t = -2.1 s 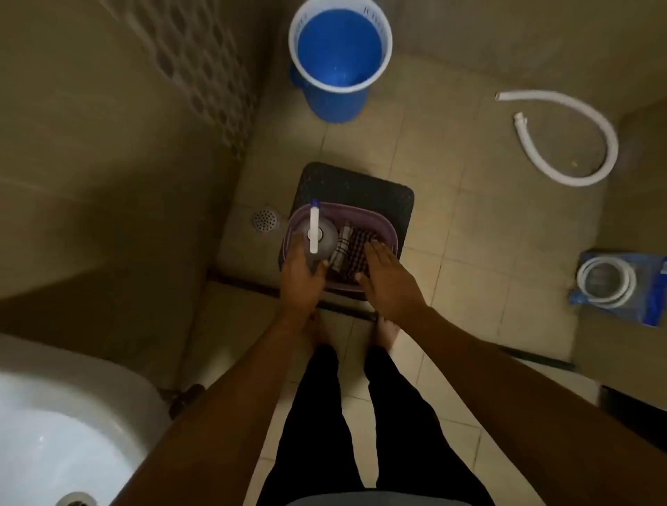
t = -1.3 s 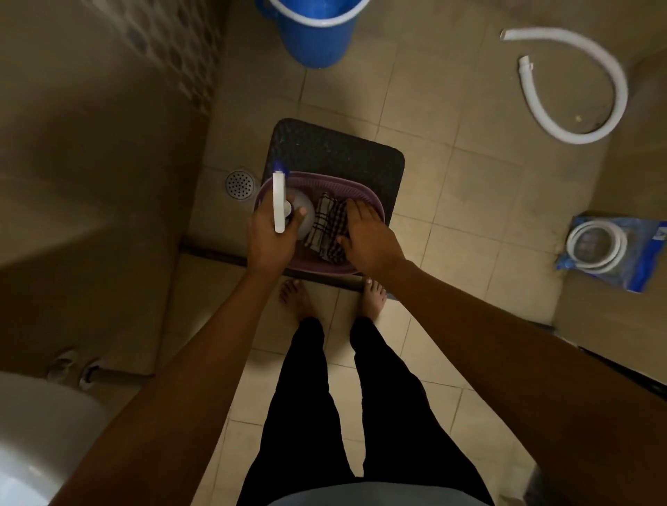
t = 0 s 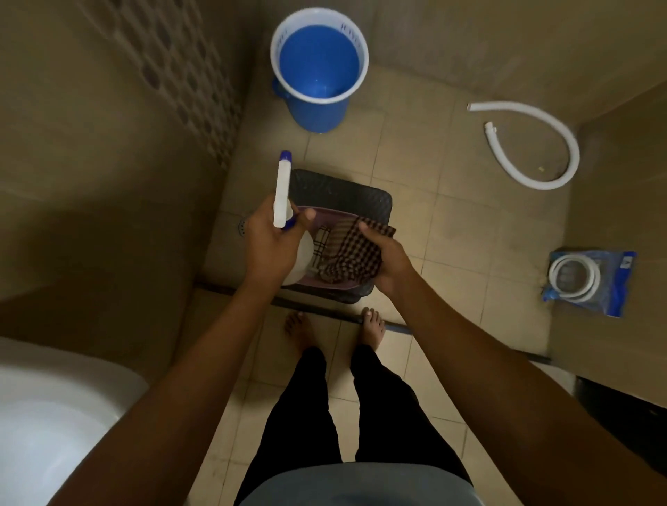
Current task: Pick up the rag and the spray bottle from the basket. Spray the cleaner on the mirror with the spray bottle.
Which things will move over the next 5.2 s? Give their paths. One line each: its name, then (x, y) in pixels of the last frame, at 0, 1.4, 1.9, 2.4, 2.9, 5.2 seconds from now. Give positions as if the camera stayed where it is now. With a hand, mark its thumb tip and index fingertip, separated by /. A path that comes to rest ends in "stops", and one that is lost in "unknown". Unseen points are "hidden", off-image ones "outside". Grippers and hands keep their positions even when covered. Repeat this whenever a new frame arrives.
white spray bottle with blue nozzle: (291, 232) outside hidden hidden hidden hidden
brown and purple checkered rag: (352, 250) outside hidden hidden hidden hidden
right hand: (356, 231)/(354, 233) outside unknown

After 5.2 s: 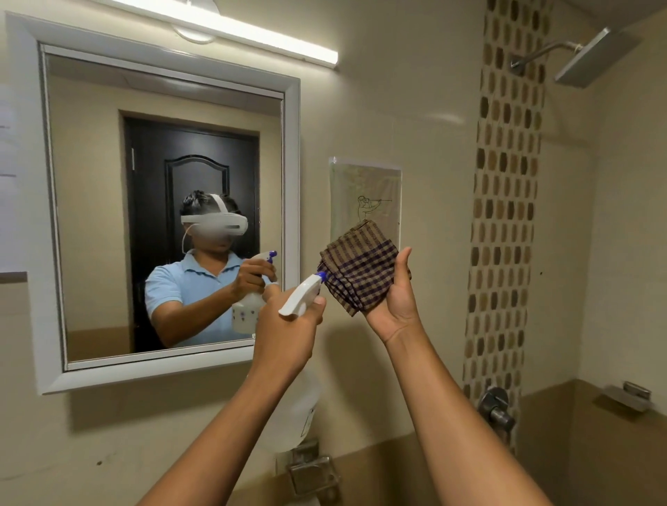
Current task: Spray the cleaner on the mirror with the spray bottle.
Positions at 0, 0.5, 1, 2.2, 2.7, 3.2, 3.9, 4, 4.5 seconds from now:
white spray bottle with blue nozzle: (295, 394) (208, 375) (48, 288) (220, 245) (194, 277) (41, 332) (139, 387) (181, 384) (255, 412)
brown and purple checkered rag: (360, 267) (316, 273) (279, 249) (331, 227) (337, 236) (278, 246) (309, 267) (323, 269) (351, 288)
left hand: (323, 294)/(311, 301) (232, 254)/(227, 262) (56, 163)/(62, 170) (243, 145)/(245, 156) (207, 174)/(210, 185) (47, 200)/(43, 204) (152, 256)/(151, 255) (189, 260)/(186, 258) (258, 304)/(260, 304)
right hand: (405, 249)/(366, 245) (318, 267)/(310, 256) (278, 233)/(278, 227) (336, 214)/(329, 206) (339, 225)/(332, 217) (280, 234)/(274, 227) (310, 256)/(304, 249) (324, 258)/(317, 251) (354, 277)/(340, 269)

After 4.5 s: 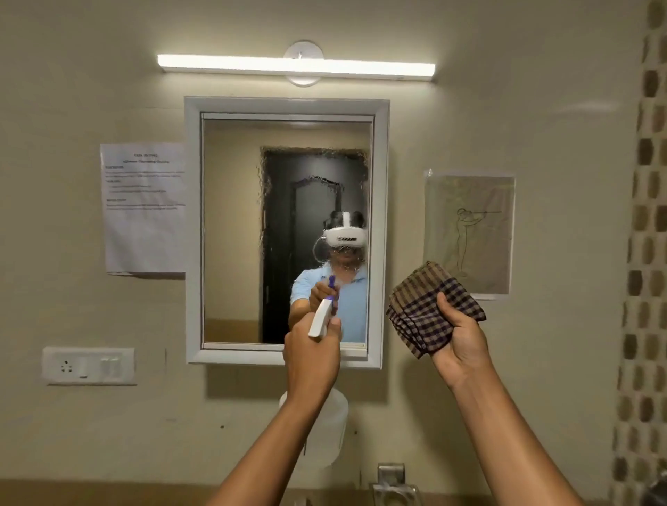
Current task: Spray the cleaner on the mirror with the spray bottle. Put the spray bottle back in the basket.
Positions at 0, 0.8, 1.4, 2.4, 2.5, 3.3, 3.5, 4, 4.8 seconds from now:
white spray bottle with blue nozzle: (323, 414) (172, 462) (269, 486) outside outside outside outside outside outside
brown and purple checkered rag: (432, 308) (360, 328) (417, 354) outside outside outside outside outside outside
left hand: (334, 313)/(336, 314) (202, 355)/(201, 369) (305, 379)/(304, 394) (305, 453)/(310, 461) (316, 471)/(319, 483) outside outside outside outside
right hand: (434, 296)/(423, 286) (357, 311)/(359, 307) (415, 343)/(415, 333) outside outside outside outside outside outside

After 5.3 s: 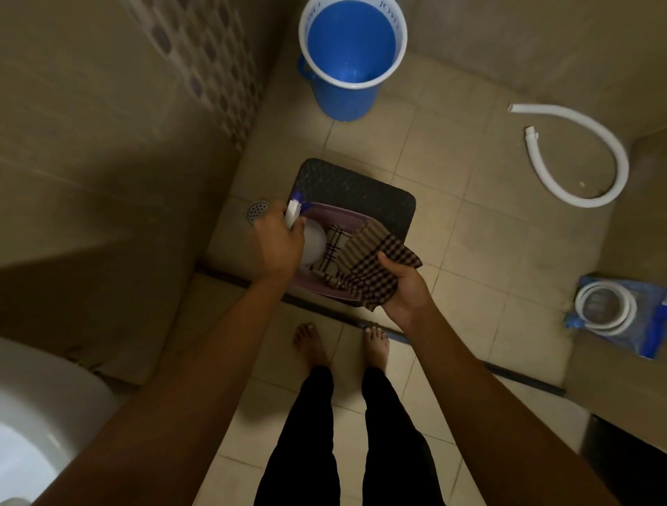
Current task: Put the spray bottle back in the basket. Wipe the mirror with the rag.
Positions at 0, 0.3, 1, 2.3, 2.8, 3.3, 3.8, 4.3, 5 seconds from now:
white spray bottle with blue nozzle: (307, 235) (307, 236) (292, 290) hidden hidden hidden hidden hidden hidden
brown and purple checkered rag: (375, 263) (381, 263) (364, 272) hidden hidden hidden hidden hidden hidden
left hand: (303, 218)/(289, 208) (302, 224)/(286, 210) (255, 313)/(197, 269) unknown
right hand: (376, 259)/(371, 250) (384, 259)/(378, 248) (366, 266)/(342, 252) unknown

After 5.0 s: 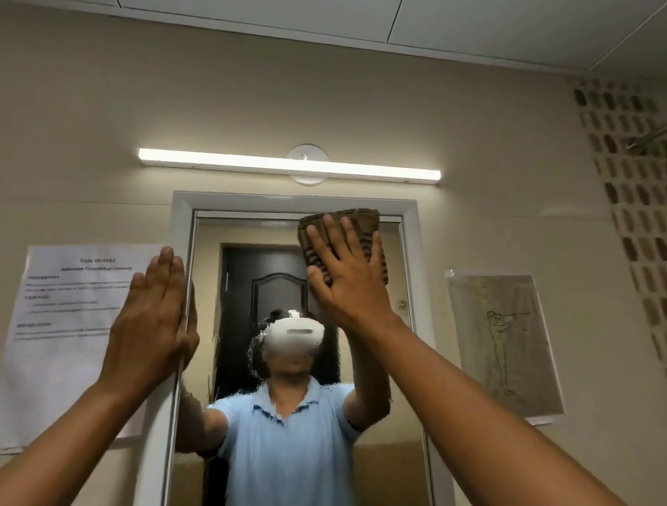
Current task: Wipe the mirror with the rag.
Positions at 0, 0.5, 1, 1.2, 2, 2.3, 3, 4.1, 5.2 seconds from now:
brown and purple checkered rag: (342, 246) (377, 300) (241, 249) (228, 267) (359, 283) (386, 315) (259, 262) (388, 318) (255, 466)
left hand: (183, 311)/(177, 257) (179, 317)/(174, 261) (180, 316)/(174, 262) (179, 309)/(168, 266) (176, 349)/(177, 289) (170, 357)/(174, 297) (149, 383)/(167, 320) (162, 434)/(169, 362) (166, 475)/(164, 411)
right hand: (313, 267)/(317, 224) (350, 312)/(360, 271) (204, 263)/(214, 219) (191, 281)/(201, 239) (328, 303)/(335, 260) (354, 327)/(371, 285) (219, 275)/(236, 233) (355, 336)/(373, 293) outside/(222, 451)

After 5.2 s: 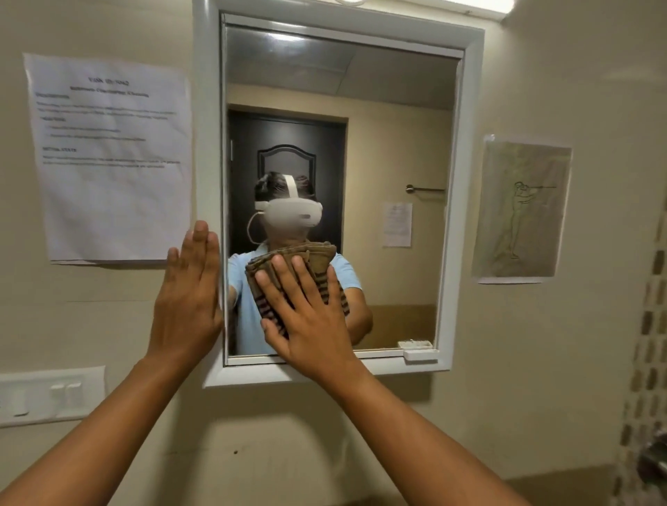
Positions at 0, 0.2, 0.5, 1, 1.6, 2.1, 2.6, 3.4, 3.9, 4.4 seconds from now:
brown and purple checkered rag: (296, 284) (369, 259) (421, 259) (344, 272) (256, 316) (382, 304) (410, 307) (294, 346) (360, 373) outside
left hand: (223, 283)/(214, 233) (244, 299)/(221, 256) (221, 308)/(217, 255) (207, 315)/(210, 262) (205, 333)/(203, 282) (210, 345)/(219, 288) (210, 345)/(216, 289) (207, 342)/(216, 291) (224, 355)/(218, 303) outside
right hand: (269, 316)/(268, 270) (335, 284)/(343, 239) (386, 274)/(406, 234) (302, 281)/(328, 242) (217, 345)/(230, 298) (340, 326)/(366, 281) (367, 317)/(403, 283) (294, 382)/(267, 352) (343, 406)/(344, 359) outside

